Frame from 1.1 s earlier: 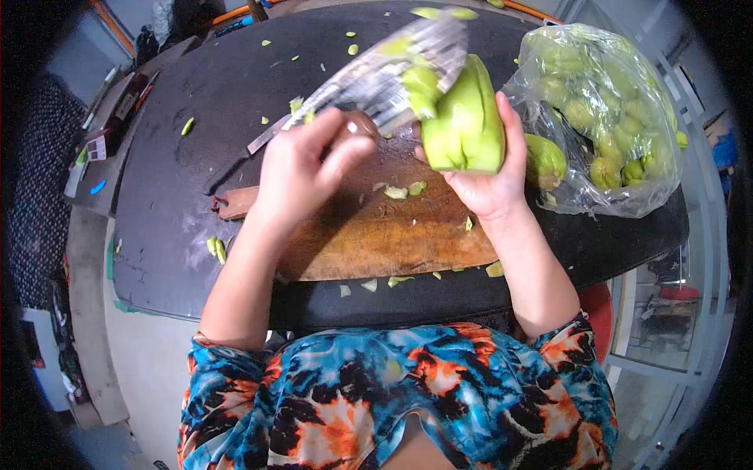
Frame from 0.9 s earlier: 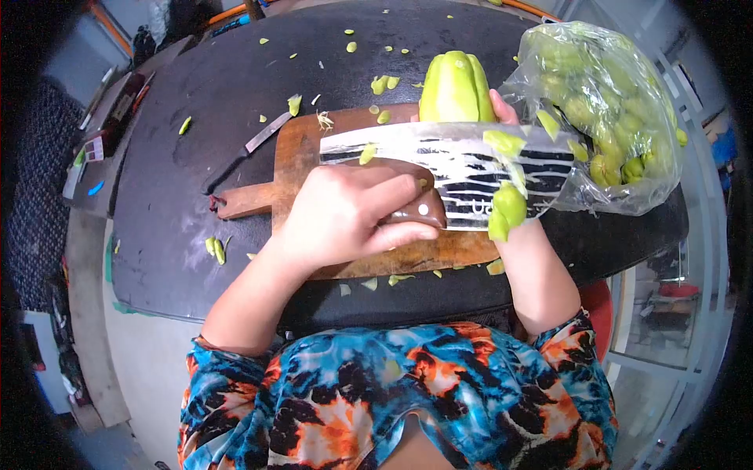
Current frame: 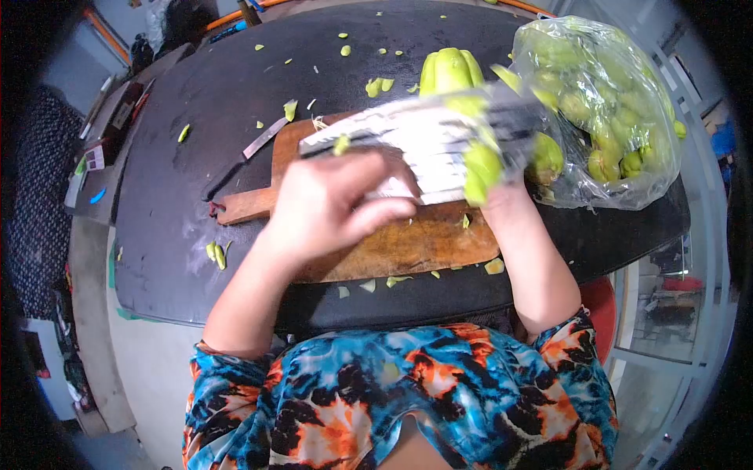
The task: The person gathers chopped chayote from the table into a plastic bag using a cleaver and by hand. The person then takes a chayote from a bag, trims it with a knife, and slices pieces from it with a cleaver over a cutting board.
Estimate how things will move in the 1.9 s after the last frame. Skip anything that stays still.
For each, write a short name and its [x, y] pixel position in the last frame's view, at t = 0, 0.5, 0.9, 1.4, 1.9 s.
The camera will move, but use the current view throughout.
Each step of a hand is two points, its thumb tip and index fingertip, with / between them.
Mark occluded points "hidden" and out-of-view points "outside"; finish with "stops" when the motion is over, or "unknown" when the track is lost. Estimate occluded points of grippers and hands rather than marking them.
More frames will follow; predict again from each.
striped cleaver with wooden handle: [418, 143] [443, 179] [321, 73] [416, 146] [340, 67]
peeled pale green chayote: [452, 78] [425, 102] [446, 113] [427, 84] [453, 109]
left hand: [413, 213]/[375, 187] [424, 250]/[403, 205] [314, 113]/[306, 109] [406, 212]/[387, 184] [322, 117]/[317, 118]
right hand: [495, 95]/[454, 79] [472, 101]/[422, 104] [483, 91]/[426, 86] [484, 113]/[443, 101] [491, 91]/[429, 85]

